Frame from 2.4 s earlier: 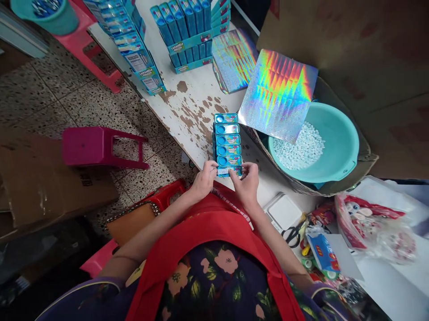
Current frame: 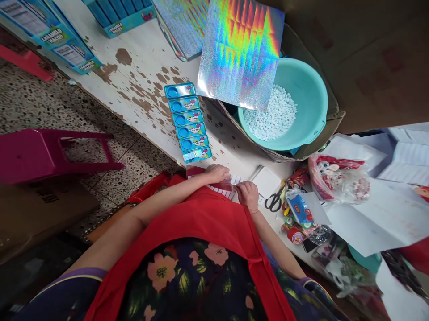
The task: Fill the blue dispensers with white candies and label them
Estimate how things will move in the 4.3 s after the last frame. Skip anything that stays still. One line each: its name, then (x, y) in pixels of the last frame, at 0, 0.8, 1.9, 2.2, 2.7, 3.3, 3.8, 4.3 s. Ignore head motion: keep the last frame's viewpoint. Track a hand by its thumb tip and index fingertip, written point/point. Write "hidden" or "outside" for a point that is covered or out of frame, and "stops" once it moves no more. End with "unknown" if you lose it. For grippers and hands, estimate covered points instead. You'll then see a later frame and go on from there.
holographic label strip: (235, 181) (228, 166) (192, 144) stops
holographic label strip: hidden hidden hidden hidden (229, 179) (243, 182) (188, 144) (189, 134)
left hand: (230, 175)/(225, 177) (221, 167)/(221, 170) (181, 168)/(182, 166) (223, 182)/(224, 179) (227, 175)/(222, 176) (241, 183)/(240, 183) (183, 149)/(182, 152) (178, 137)/(179, 134)
right hand: (236, 186)/(236, 186) (236, 164)/(237, 165) (224, 140)/(228, 137) (237, 174)/(237, 169) (229, 188)/(229, 184) (248, 180)/(252, 183) (197, 143)/(203, 148) (196, 128)/(206, 124)

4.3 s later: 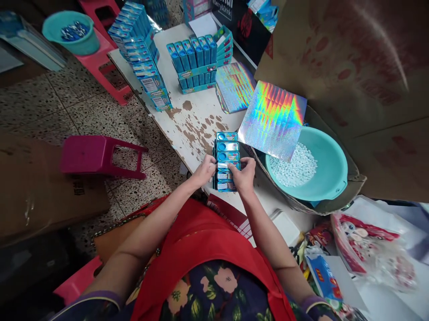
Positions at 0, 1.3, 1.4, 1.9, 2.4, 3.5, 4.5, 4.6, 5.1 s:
partly used holographic label sheet: (231, 215) (230, 216) (230, 217) (242, 219) (242, 219) (238, 218) (227, 210) (228, 212) (234, 212)
holographic label strip: hidden (245, 212) (245, 215) (261, 210) (223, 156) stops
holographic label strip: hidden hidden hidden hidden hidden hidden (235, 208) (238, 209) (260, 210)
left hand: (214, 167)/(216, 165) (240, 206)/(237, 207) (240, 205)/(237, 207) (254, 211)/(251, 212) (215, 157)/(215, 154) (236, 208)/(236, 208) (234, 202)/(230, 206) (235, 203)/(231, 206) (257, 211)/(253, 216)
right hand: (232, 164)/(240, 162) (243, 221)/(243, 218) (247, 221)/(247, 222) (268, 208)/(270, 212) (229, 153)/(231, 155) (248, 193)/(249, 187) (236, 218)/(235, 211) (240, 216)/(239, 215) (265, 209)/(266, 211)

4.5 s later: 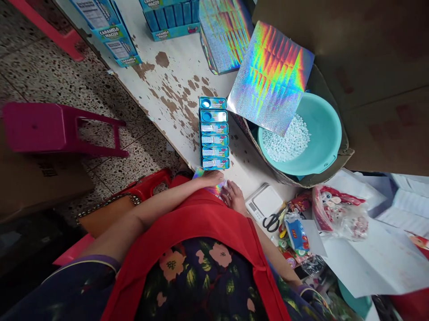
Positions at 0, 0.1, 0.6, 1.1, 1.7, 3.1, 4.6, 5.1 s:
holographic label strip: (223, 185) (226, 186) (248, 186) (210, 117) (210, 117) (211, 117) (211, 117) (207, 118)
holographic label strip: hidden hidden hidden hidden hidden (231, 189) (211, 106) (208, 107)
left hand: (222, 179)/(218, 183) (223, 180)/(219, 183) (244, 188)/(240, 192) (201, 118)/(201, 113) (196, 125)/(199, 117) (228, 176)/(230, 177) (203, 109)/(198, 99) (200, 135)/(198, 119)
right hand: (224, 193)/(223, 187) (227, 192)/(227, 191) (252, 186)/(253, 187) (220, 117)/(220, 118) (217, 115)/(227, 113) (235, 189)/(236, 191) (217, 100)/(225, 98) (220, 132)/(215, 123)

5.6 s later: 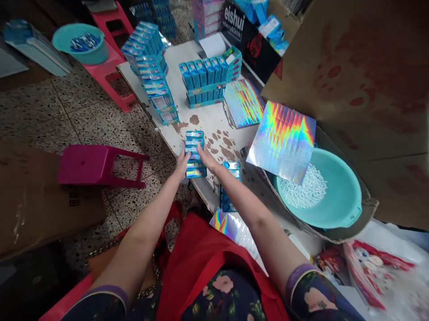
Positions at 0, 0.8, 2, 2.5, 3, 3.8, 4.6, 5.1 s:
holographic label strip: hidden hidden (252, 234) (232, 211) stops
holographic label strip: hidden hidden hidden hidden hidden hidden (244, 232) (232, 204)
left hand: (188, 148)/(187, 142) (233, 219)/(232, 218) (238, 226)/(239, 227) (220, 203)/(222, 199) (216, 216)/(221, 206) (230, 219)/(228, 220) (236, 229)/(238, 227) (221, 196)/(222, 192)
right hand: (198, 144)/(198, 136) (241, 225)/(239, 221) (249, 227)/(251, 228) (234, 203)/(235, 205) (243, 205)/(247, 204) (235, 230)/(233, 222) (245, 229)/(247, 230) (235, 195)/(237, 197)

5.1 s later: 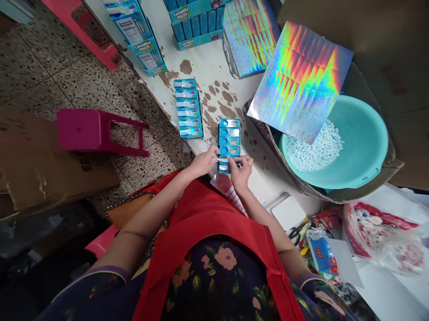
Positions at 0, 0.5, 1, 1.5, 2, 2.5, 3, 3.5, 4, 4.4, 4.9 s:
holographic label strip: hidden hidden hidden hidden (232, 186) (225, 169) (224, 145) (226, 153) (224, 149) (222, 151) (220, 153)
left hand: (217, 158)/(219, 154) (213, 169)/(217, 165) (222, 181)/(222, 180) (222, 177)/(221, 181) (220, 176)/(220, 178) (221, 170)/(221, 176) (213, 149)/(214, 145) (222, 151)/(222, 153) (212, 147)/(213, 144) (210, 150)/(209, 147) (211, 151)/(210, 149)
right hand: (232, 158)/(234, 160) (237, 156)/(244, 157) (233, 182)/(230, 183) (226, 194)/(225, 189) (235, 189)/(237, 191) (232, 167)/(234, 169) (236, 147)/(237, 150) (234, 154)/(236, 157) (240, 147)/(241, 150) (239, 150)/(235, 147) (228, 151)/(228, 157)

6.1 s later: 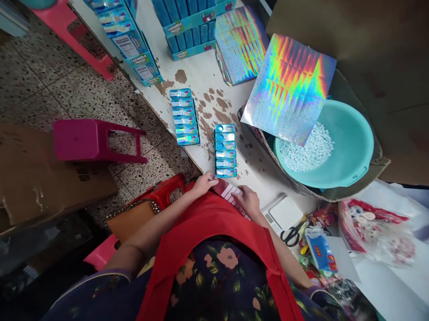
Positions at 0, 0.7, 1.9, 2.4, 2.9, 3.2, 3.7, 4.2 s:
partly used holographic label sheet: (231, 193) (243, 207) (239, 204) (235, 199) (235, 199) (235, 199) (230, 198) (232, 197)
holographic label strip: hidden hidden (238, 196) (226, 161) (221, 144) (225, 145) stops
left hand: (218, 182)/(215, 182) (229, 190)/(222, 194) (227, 189)/(233, 182) (223, 163)/(223, 162) (213, 146)/(215, 144) (210, 155)/(209, 153) (227, 186)/(227, 188) (228, 184)/(227, 187)
right hand: (235, 192)/(239, 189) (252, 206)/(252, 205) (246, 197)/(245, 197) (233, 160)/(233, 162) (228, 144)/(233, 143) (239, 145)/(241, 145) (233, 189)/(231, 187) (233, 196)/(230, 186)

